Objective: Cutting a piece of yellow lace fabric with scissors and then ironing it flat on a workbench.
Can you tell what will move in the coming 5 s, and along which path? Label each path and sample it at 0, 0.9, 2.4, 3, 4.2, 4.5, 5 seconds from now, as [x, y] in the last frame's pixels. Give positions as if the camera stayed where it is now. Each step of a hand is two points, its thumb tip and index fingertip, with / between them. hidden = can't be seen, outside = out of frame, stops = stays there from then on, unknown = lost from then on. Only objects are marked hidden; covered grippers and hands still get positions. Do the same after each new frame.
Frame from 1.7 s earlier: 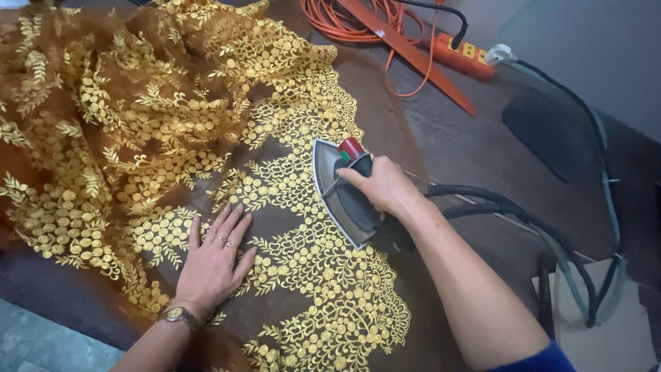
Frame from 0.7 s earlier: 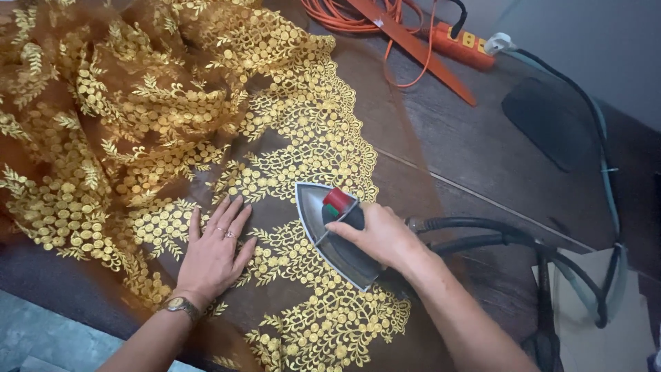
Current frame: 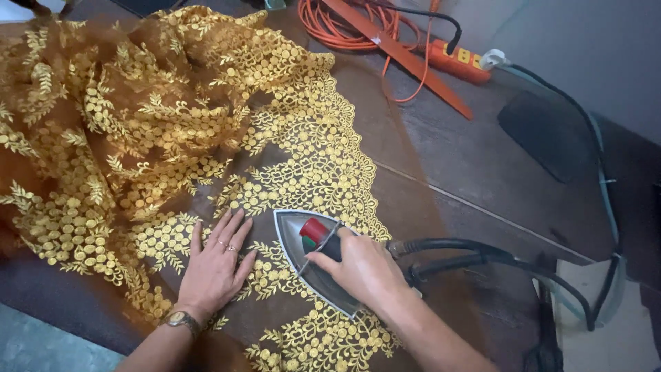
steam iron with black handle and red knob: [325, 258] [334, 179] [353, 214] [350, 257] [354, 244] [345, 204] [364, 185]
left hand: [256, 253]/[251, 219] [256, 255]/[252, 220] outside/[371, 350] [252, 241]/[253, 210] stops
right hand: [307, 257]/[339, 247] [318, 156]/[347, 166] [336, 191]/[367, 203] [335, 250]/[358, 253] [338, 230]/[365, 236] [329, 187]/[356, 197] [350, 158]/[375, 174]

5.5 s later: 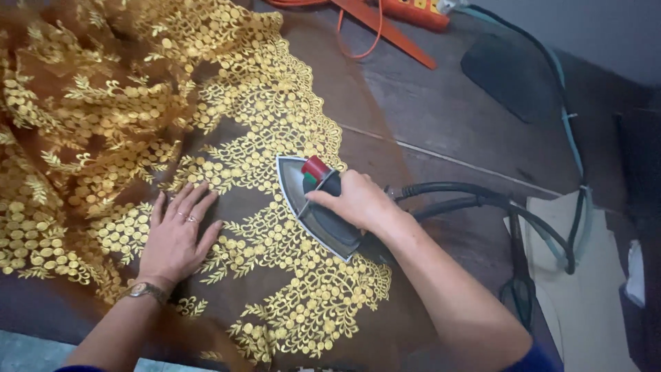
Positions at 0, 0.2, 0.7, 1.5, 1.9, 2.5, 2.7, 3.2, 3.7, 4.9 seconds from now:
steam iron with black handle and red knob: [323, 205] [326, 222] [333, 252] [318, 271] [309, 282] [291, 293] [286, 295] [295, 283] [312, 230] [300, 165]
right hand: [308, 195]/[340, 201] [308, 216]/[337, 214] [319, 258]/[345, 247] [302, 263]/[329, 267] [291, 267]/[311, 281] [277, 281]/[298, 294] [268, 287]/[289, 280] [277, 275]/[305, 273] [294, 211]/[314, 210] [286, 137]/[313, 152]

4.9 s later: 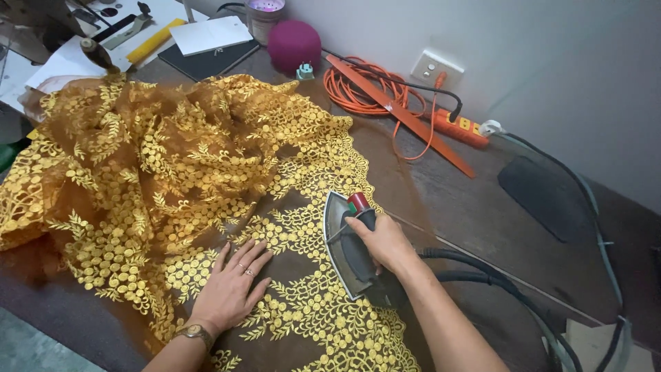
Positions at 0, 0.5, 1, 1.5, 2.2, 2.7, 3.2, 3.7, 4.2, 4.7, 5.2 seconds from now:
steam iron with black handle and red knob: [354, 245] [353, 246] [348, 249] [335, 252] [325, 257] [331, 253] [357, 237] [369, 245] [366, 251] [359, 256] [354, 265]
right hand: [347, 219]/[366, 235] [344, 222]/[365, 238] [336, 224]/[351, 237] [320, 231]/[337, 243] [310, 239]/[330, 243] [318, 232]/[343, 242] [349, 211]/[372, 228] [363, 221]/[380, 237] [358, 226]/[379, 245] [349, 237]/[368, 245] [345, 249]/[354, 247]

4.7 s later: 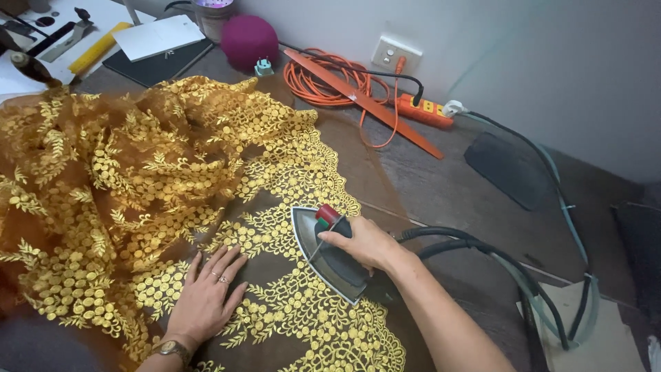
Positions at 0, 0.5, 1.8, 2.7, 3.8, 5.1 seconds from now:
steam iron with black handle and red knob: [333, 251] [328, 260] [335, 290] [317, 237] [318, 224] [315, 227]
left hand: [248, 285]/[246, 254] [248, 285]/[246, 254] [248, 286]/[247, 253] [248, 286]/[248, 254] [253, 283]/[250, 253] outside
right hand: [319, 233]/[340, 239] [316, 247]/[327, 243] [324, 286]/[338, 286] [305, 216]/[326, 228] [305, 200]/[333, 217] [303, 199]/[331, 221]

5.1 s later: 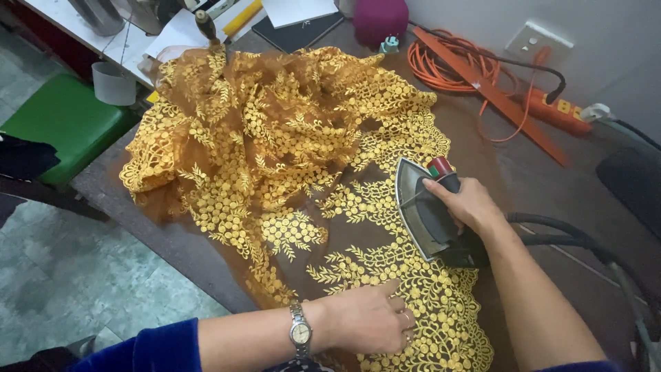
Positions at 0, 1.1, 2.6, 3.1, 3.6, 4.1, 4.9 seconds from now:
left hand: [384, 347]/[388, 337] [369, 350]/[388, 341] [348, 354]/[378, 345] [348, 340]/[378, 327] [356, 342]/[380, 328] [355, 343]/[378, 330] [354, 345]/[381, 334]

